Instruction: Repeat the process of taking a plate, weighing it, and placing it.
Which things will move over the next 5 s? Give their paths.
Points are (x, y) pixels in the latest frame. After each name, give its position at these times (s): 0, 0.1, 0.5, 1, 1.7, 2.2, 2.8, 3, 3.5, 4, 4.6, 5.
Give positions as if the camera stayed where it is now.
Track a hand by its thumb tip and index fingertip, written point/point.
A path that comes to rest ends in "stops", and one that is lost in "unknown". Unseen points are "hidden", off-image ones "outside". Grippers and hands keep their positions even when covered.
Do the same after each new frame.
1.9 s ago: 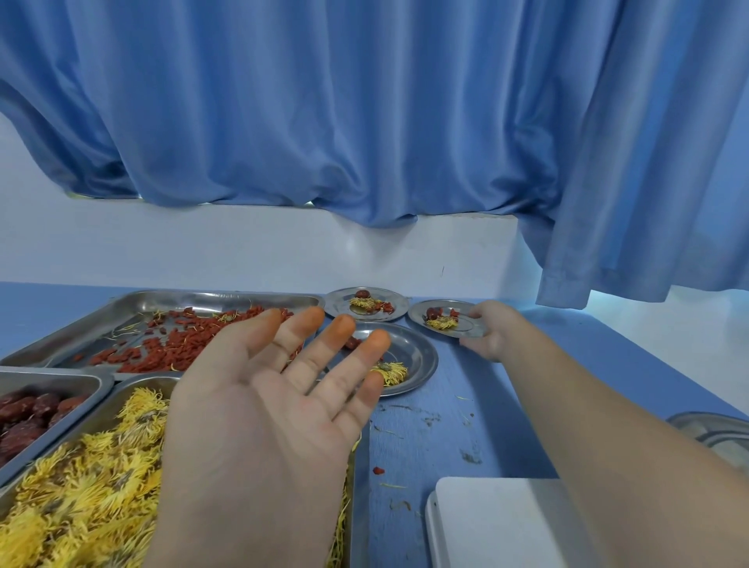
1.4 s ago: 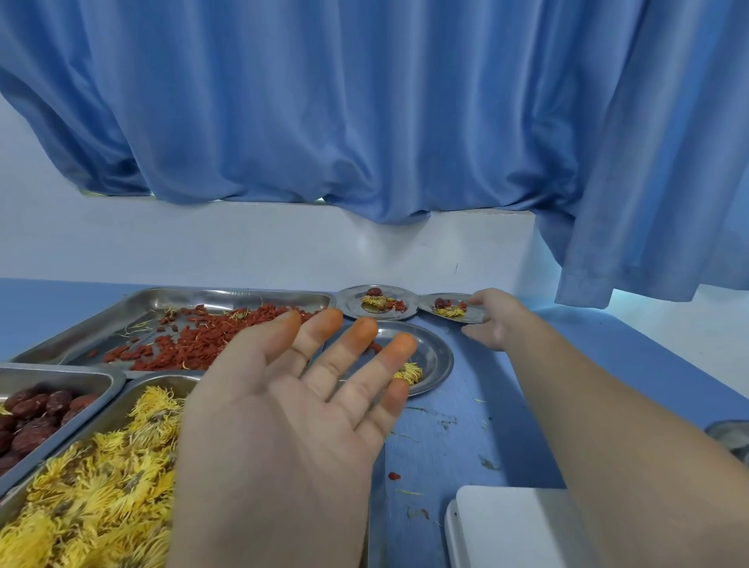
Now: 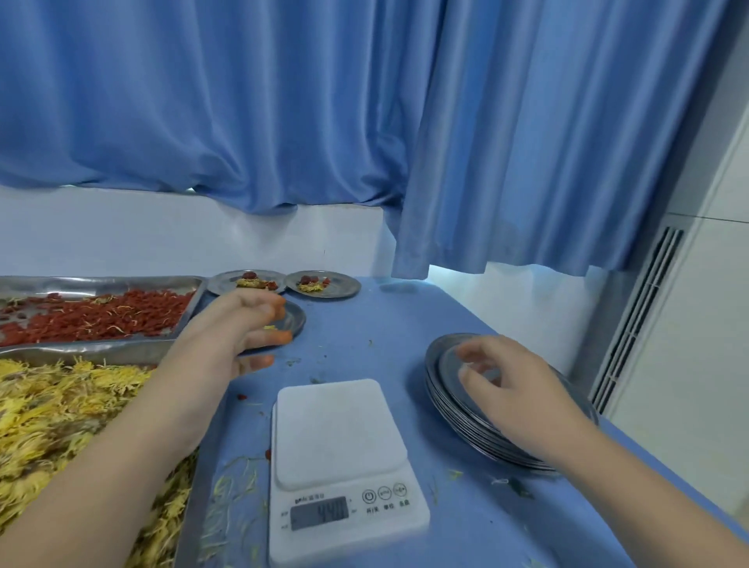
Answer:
round steel plate: (506, 384) (506, 384) (506, 384) (501, 376) (461, 359) (344, 392) (351, 407) stops
left hand: (269, 305)/(287, 302) (272, 311)/(290, 307) (253, 347)/(269, 341) (218, 399)/(239, 393) (209, 400)/(230, 394) (191, 394)/(208, 389) (189, 397)/(207, 392) (188, 397)/(207, 392) (194, 396)/(212, 395) (195, 397)/(212, 396) (196, 397)/(213, 393) (214, 408)/(234, 409)
right hand: (460, 372)/(449, 360) (480, 390)/(471, 381) (490, 412)/(496, 422) (491, 427)/(484, 411) (490, 401)/(481, 410) (397, 447)/(385, 455) (371, 473)/(384, 477) (393, 480)/(402, 488) (394, 534)/(397, 492) (397, 543)/(404, 504) (391, 541)/(404, 495) (400, 452)/(434, 473)

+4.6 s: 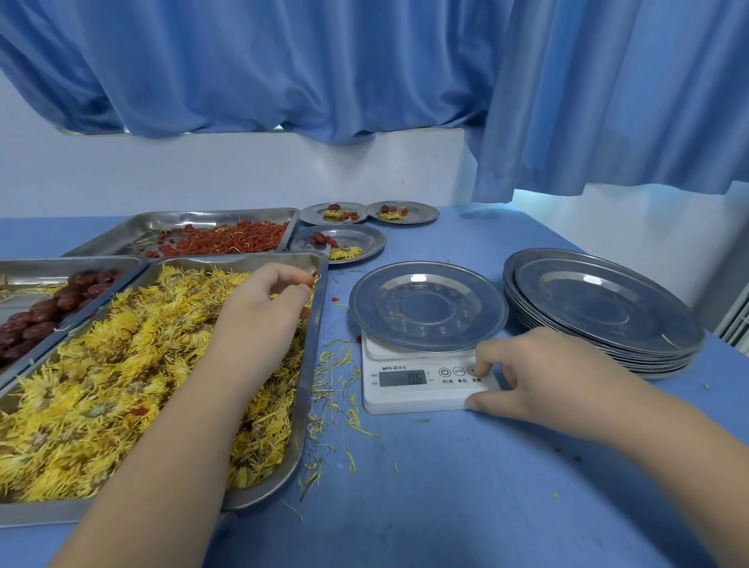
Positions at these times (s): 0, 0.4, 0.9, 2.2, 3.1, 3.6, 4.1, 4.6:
dried yellow chrysanthemum: hidden hidden hidden (252, 268) (414, 313) stops
left hand: (303, 279)/(315, 277) (317, 288)/(332, 289) (264, 259)/(284, 256) (267, 260)/(272, 245) (405, 261)/(404, 274) (173, 271)/(189, 275) outside/(43, 332) (21, 354)/(29, 358)
right hand: (463, 401)/(476, 373) (473, 333)/(504, 343) (460, 356)/(499, 361) (433, 350)/(481, 367) (449, 337)/(500, 354) (332, 358)/(386, 377) (317, 396)/(376, 408) (332, 386)/(389, 395)

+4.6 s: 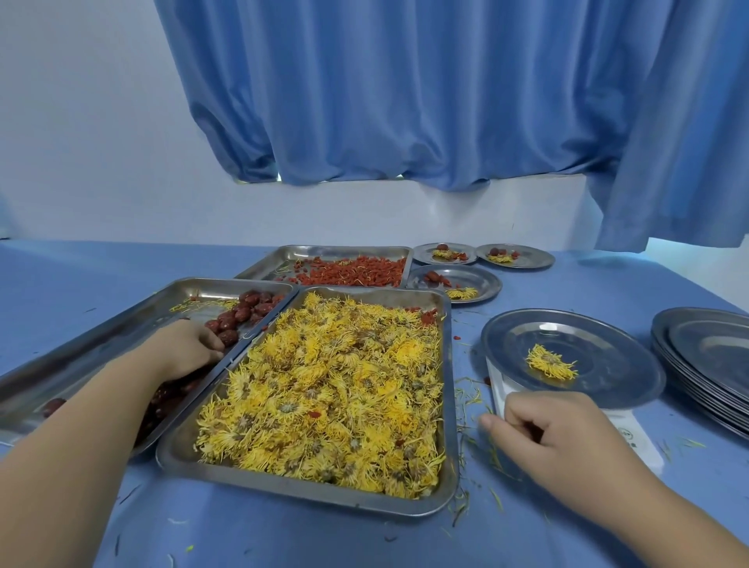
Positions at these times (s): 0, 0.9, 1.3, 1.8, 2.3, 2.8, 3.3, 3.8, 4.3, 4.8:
dried red date: hidden (454, 321) (515, 345) stops
pinch of red goji berries: hidden hidden hidden hidden hidden hidden (370, 289) (384, 271) (532, 303) (569, 320)
left hand: (218, 353)/(223, 357) (468, 303)/(477, 297) (552, 324)/(543, 319) (420, 274)/(425, 281) (362, 258)/(356, 270) (363, 282)/(364, 291) (366, 286)/(377, 292) (392, 267)/(394, 263) (542, 301)/(549, 289) (585, 305)/(591, 301)
right hand: (483, 422)/(543, 442) (599, 333)/(641, 384) (620, 327)/(662, 377) (534, 252)/(558, 278) (511, 251)/(532, 274) (524, 246)/(542, 269) (526, 244)/(546, 267) (536, 233)/(556, 257) (587, 200)/(608, 222) (622, 177)/(639, 206)

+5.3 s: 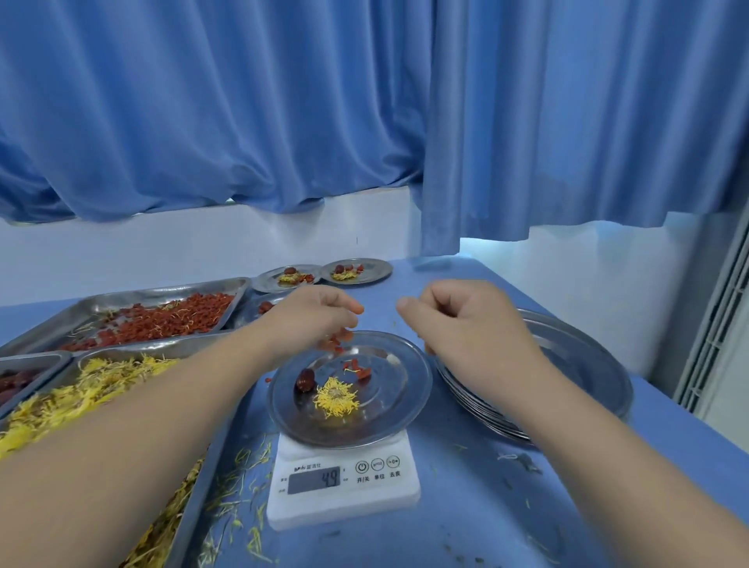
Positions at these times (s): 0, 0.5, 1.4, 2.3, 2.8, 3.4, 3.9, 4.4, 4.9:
round steel plate: (350, 386) (350, 386) (350, 386) (350, 386) (350, 386) (350, 386) (350, 387) (340, 354) (365, 292)
dried yellow chrysanthemum: (336, 398) (336, 398) (336, 398) (336, 398) (336, 398) (336, 398) (336, 398) (323, 363) (350, 300)
dried red date: (305, 381) (305, 381) (305, 381) (305, 381) (305, 381) (305, 381) (303, 382) (293, 351) (336, 291)
pinch of red goji berries: (357, 370) (357, 370) (357, 370) (357, 370) (357, 370) (357, 370) (352, 371) (339, 346) (367, 290)
left hand: (355, 319)/(362, 312) (359, 319)/(368, 318) (341, 340)/(342, 318) (338, 339)/(348, 310) (337, 317)/(340, 316) (229, 336)/(263, 345) (216, 344)/(240, 349) (186, 344)/(206, 345) (185, 339)/(204, 337)
right hand: (401, 300)/(442, 331) (419, 359)/(461, 394) (406, 391)/(449, 418) (401, 398)/(437, 425) (399, 398)/(438, 425) (414, 406)/(442, 424) (409, 404)/(420, 415) (393, 373)/(408, 369) (382, 306)/(389, 292)

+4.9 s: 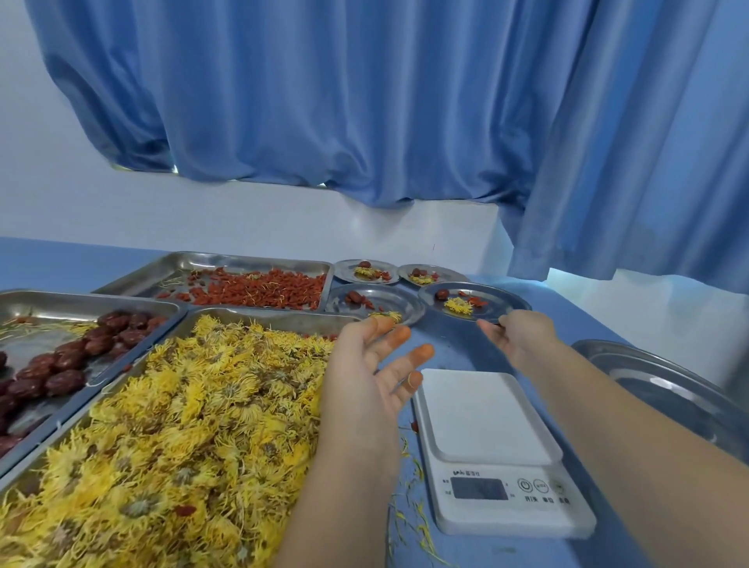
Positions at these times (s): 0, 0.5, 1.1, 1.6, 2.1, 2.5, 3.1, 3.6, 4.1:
round steel plate: (474, 302) (469, 310) (453, 307) (459, 310) stops
round steel plate: (673, 395) (673, 395) (673, 395) (673, 395) (673, 395) (673, 395) (673, 395) (664, 386) (522, 401)
pinch of red goji berries: (474, 301) (471, 308) (457, 307) stops
left hand: (379, 319)/(398, 320) (381, 314)/(400, 313) (385, 313)/(401, 313) (402, 320)/(418, 319) (432, 344)/(449, 351) (442, 353)/(458, 362) (438, 357)/(454, 363) (438, 356)/(454, 364) (396, 344)/(396, 337)
right hand: (498, 320)/(501, 307) (486, 321)/(487, 311) (478, 326)/(473, 316) (481, 311)/(480, 314) (607, 374)/(605, 368) (639, 438)/(639, 426) (637, 438)/(642, 414) (704, 411)/(705, 417) (603, 440)/(573, 435)

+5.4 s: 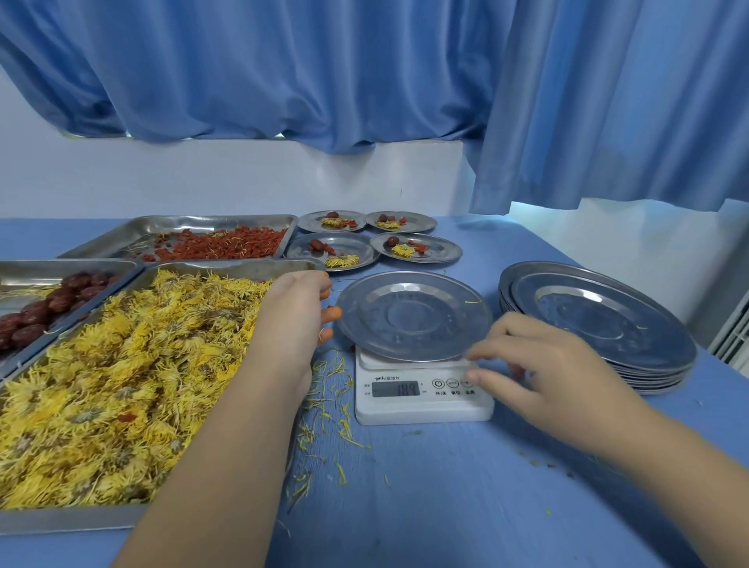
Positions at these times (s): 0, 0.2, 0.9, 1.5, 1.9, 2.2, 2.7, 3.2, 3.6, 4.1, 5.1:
dried yellow chrysanthemum: hidden hidden hidden hidden hidden hidden (257, 327) (230, 283) (223, 287) (222, 291) (407, 301)
left hand: (319, 275)/(325, 270) (324, 276)/(329, 270) (336, 276)/(342, 273) (366, 295)/(377, 300) (267, 250)/(274, 262) (213, 279)/(214, 288) (259, 337)/(276, 312) (234, 270)/(232, 276) (223, 275)/(217, 285) (227, 282)/(219, 284) (403, 286)/(404, 294)
right hand: (470, 374)/(463, 364) (473, 405)/(471, 393) (468, 413)/(466, 383) (435, 363)/(465, 386) (455, 367)/(510, 391) (434, 380)/(487, 397) (447, 367)/(499, 388) (441, 376)/(495, 397) (437, 379)/(488, 398) (437, 380)/(489, 399) (446, 363)/(507, 392)

